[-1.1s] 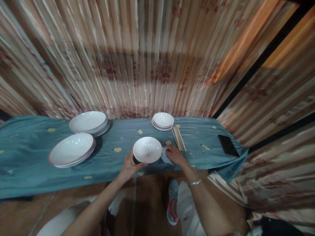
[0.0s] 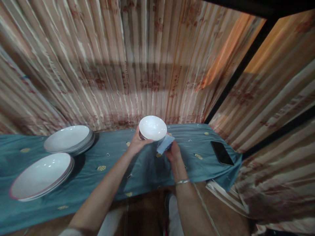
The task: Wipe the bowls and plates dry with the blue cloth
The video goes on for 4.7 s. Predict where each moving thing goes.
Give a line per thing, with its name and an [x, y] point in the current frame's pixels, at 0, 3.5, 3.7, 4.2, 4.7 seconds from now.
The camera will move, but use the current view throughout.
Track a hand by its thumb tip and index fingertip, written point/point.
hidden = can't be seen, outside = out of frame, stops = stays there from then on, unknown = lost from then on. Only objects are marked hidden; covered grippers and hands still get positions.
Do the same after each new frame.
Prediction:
blue cloth: [165, 145] hidden [70, 185] [121, 179] hidden
white bowl with red rim: [41, 175] hidden [31, 177] [99, 164] [123, 162]

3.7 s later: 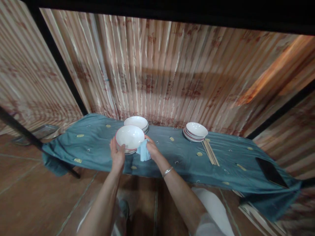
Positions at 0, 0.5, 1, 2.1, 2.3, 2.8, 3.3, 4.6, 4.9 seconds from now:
blue cloth: [144, 151] [176, 158] hidden [176, 155] [176, 157] [170, 153] [175, 145] [178, 163] [174, 162]
white bowl with red rim: [130, 138] [164, 142] [176, 147] [179, 150] stops
right hand: [141, 141]/[140, 134] [174, 148]/[171, 141] unknown

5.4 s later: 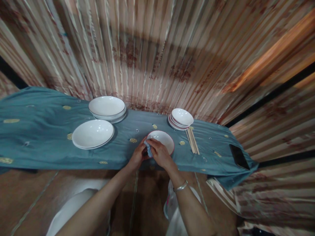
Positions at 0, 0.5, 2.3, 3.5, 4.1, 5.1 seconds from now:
blue cloth: [148, 147] [148, 138] [168, 143] [159, 157] [149, 152] [149, 136]
right hand: [151, 148]/[144, 141] [151, 142]/[148, 132] [171, 148]/[166, 143] [165, 157]/[159, 156] [154, 154]/[150, 150] [151, 141]/[147, 135]

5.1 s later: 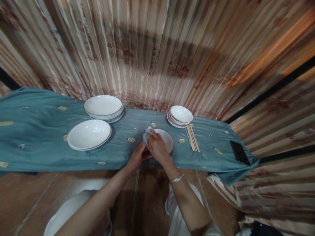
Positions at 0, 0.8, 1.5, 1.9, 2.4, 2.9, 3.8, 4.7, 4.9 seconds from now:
blue cloth: [147, 135] [161, 136] [161, 145] [154, 148] [149, 142] [150, 138] [159, 143] [152, 143] [153, 141]
right hand: [149, 140]/[146, 134] [163, 141]/[159, 139] [160, 147]/[161, 150] [156, 148]/[154, 153] [151, 147]/[146, 144] [152, 145]/[149, 139] [159, 145]/[159, 147] [154, 144]/[152, 147] [155, 143]/[154, 145]

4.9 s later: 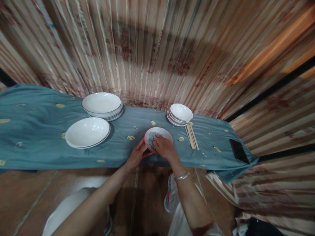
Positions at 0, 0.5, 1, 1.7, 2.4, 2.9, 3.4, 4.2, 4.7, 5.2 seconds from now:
blue cloth: [152, 140] [158, 146] [153, 148] [148, 136] [160, 136] [160, 145] [149, 144] [160, 133] [161, 145] [150, 150]
right hand: [154, 141]/[153, 143] [159, 145]/[160, 149] [152, 145]/[152, 153] [151, 139]/[147, 136] [161, 139]/[161, 141] [161, 145]/[163, 148] [150, 145]/[147, 145] [161, 138]/[159, 134] [164, 146]/[164, 148] [152, 147]/[151, 151]

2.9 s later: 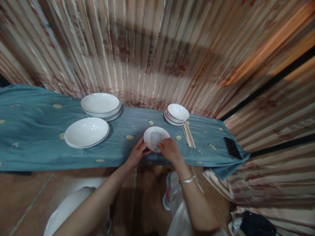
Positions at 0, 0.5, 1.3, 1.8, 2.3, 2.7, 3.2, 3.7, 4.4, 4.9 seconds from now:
blue cloth: [158, 144] [147, 142] [158, 132] [160, 144] [149, 148] [144, 138] [143, 132] [154, 129] [166, 137] [165, 147]
left hand: [148, 143]/[146, 135] [147, 142]/[146, 135] [147, 142]/[146, 135] [148, 142]/[146, 135] [147, 141]/[146, 135] [143, 138]/[146, 139] [143, 139]/[146, 139] [144, 138]/[147, 135] [146, 140]/[146, 135] [146, 140]/[146, 135]
right hand: [159, 143]/[161, 146] [149, 143]/[146, 144] [159, 137]/[157, 133] [162, 144]/[162, 147] [151, 146]/[150, 149] [146, 142]/[143, 140] [145, 138]/[143, 131] [155, 133]/[154, 126] [169, 139]/[167, 136] [168, 147]/[165, 145]

